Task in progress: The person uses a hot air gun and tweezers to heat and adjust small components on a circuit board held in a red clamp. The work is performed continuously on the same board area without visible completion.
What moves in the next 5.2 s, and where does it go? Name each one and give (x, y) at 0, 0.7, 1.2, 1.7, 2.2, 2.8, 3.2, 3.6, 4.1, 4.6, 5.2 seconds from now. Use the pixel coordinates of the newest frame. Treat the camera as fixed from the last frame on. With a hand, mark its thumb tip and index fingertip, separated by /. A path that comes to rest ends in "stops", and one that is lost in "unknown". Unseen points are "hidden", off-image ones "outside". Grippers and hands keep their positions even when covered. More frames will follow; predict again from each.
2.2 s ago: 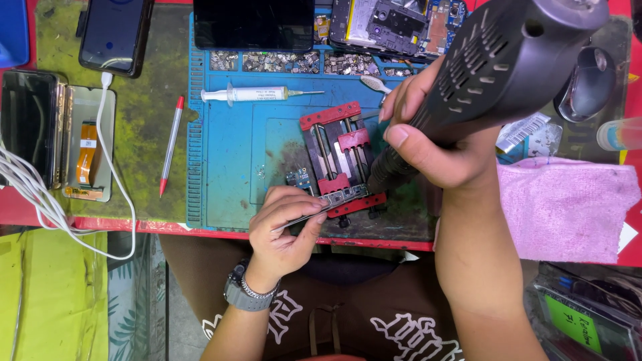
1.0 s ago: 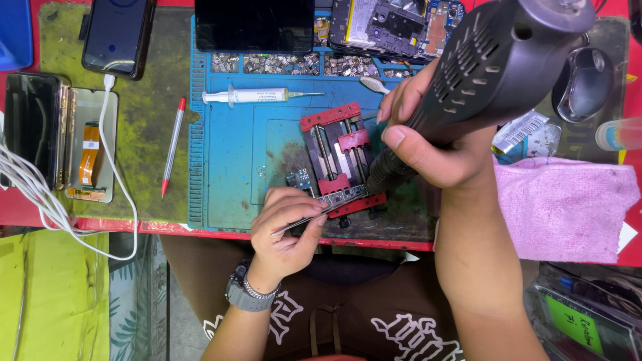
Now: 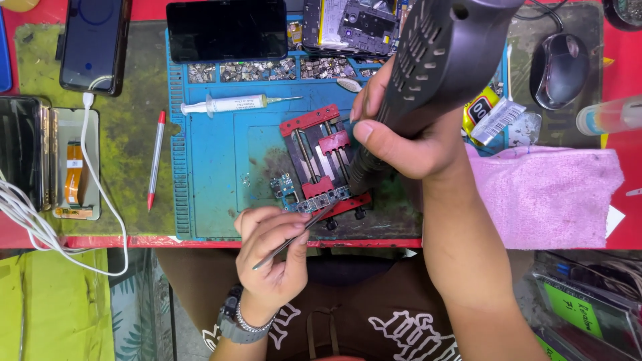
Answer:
black hot air gun: (431, 72) (430, 73) (431, 72) (431, 72) (434, 71) (436, 72) (436, 72) (436, 71) (442, 70) (443, 65) (434, 72)
metal tweezers: (296, 236) (259, 237) (299, 231) (306, 226) (310, 223) (314, 223) (315, 223) (315, 222) (313, 224) (273, 236) (194, 209)
left hand: (303, 233)/(300, 230) (275, 229)/(269, 228) (307, 229)/(303, 227) (313, 225)/(312, 222) (316, 222)/(313, 221) (320, 221)/(318, 217) (322, 220)/(320, 217) (322, 220)/(320, 216) (320, 220)/(319, 219) (284, 231)/(281, 232) (196, 212)/(190, 209)
right hand: (358, 123)/(376, 110) (359, 124)/(375, 110) (359, 124)/(377, 110) (359, 125)/(378, 111) (361, 123)/(391, 34) (361, 122)/(377, 71) (362, 122)/(376, 91) (362, 124)/(379, 100) (365, 122)/(380, 104) (367, 117)/(406, 16) (370, 108)/(385, 93)

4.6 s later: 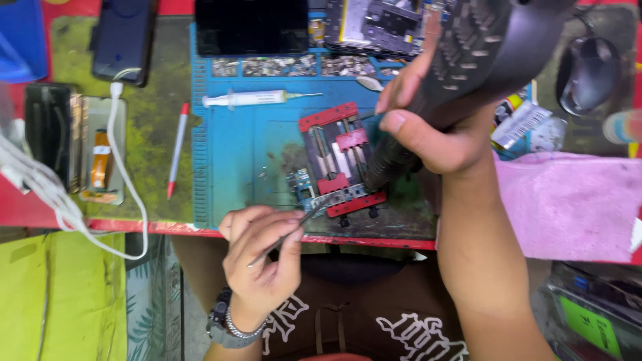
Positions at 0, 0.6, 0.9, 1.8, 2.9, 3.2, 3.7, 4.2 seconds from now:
metal tweezers: (289, 230) (212, 199) (214, 200) (313, 206) (317, 204) (317, 204) (314, 207) (321, 210)
left hand: (300, 225)/(297, 225) (215, 202)/(209, 198) (216, 202)/(210, 197) (315, 211)/(308, 203) (319, 208)/(312, 202) (319, 207)/(311, 201) (316, 209)/(313, 206) (324, 212)/(325, 208)
right hand: (388, 115)/(434, 15) (392, 107)/(408, 93) (392, 108)/(408, 93) (394, 108)/(411, 93) (388, 117)/(404, 98) stops

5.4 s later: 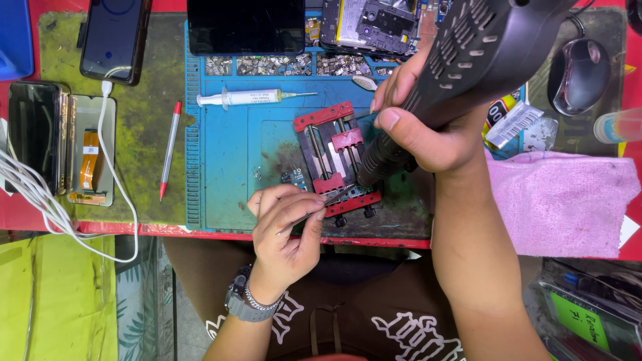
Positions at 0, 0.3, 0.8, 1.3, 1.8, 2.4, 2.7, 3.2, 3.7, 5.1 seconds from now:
black hot air gun: (462, 69) (463, 69) (464, 69) (464, 70) (464, 69) (465, 69) (465, 70) (464, 70) (467, 67) (439, 87)
metal tweezers: (317, 209) (318, 209) (315, 208) (314, 206) (314, 206) (314, 207) (314, 207) (313, 205) (313, 204) (201, 218)
left hand: (320, 210)/(320, 206) (320, 210)/(321, 206) (320, 209)/(317, 206) (319, 207)/(316, 204) (319, 206)/(316, 205) (318, 207)/(316, 206) (318, 207)/(316, 206) (318, 206)/(316, 204) (318, 204)/(316, 201) (205, 220)/(201, 214)
right hand: (385, 113)/(399, 97) (384, 113)/(399, 97) (385, 112)/(401, 95) (386, 113)/(402, 96) (385, 111)/(400, 97) (385, 112)/(402, 96) (385, 112)/(402, 96) (385, 113)/(402, 96) (388, 108)/(407, 91) (394, 93)/(414, 78)

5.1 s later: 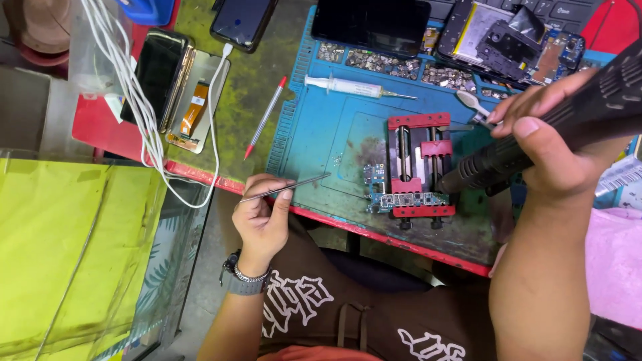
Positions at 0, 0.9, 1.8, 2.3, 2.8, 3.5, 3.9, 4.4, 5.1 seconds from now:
black hot air gun: (572, 120) (562, 126) (606, 110) (612, 122) outside (639, 107) (635, 112) (617, 113) (610, 114)
metal tweezers: (285, 188) (281, 194) (323, 208) (343, 211) (346, 210) (390, 209) (395, 205) stops
left hand: (288, 190)/(286, 184) (286, 198)/(286, 192) (332, 210)/(328, 203) (353, 212)/(350, 207) (354, 212)/(351, 207) (397, 211)/(393, 204) (401, 208)/(397, 202) stops
right hand: (520, 116)/(544, 107) (522, 119)/(544, 105) (527, 118)/(548, 107) (543, 130)/(557, 111) (613, 110)/(619, 89) (565, 116)/(586, 88) (556, 119)/(582, 94) (542, 122)/(567, 99) (538, 123)/(563, 100)

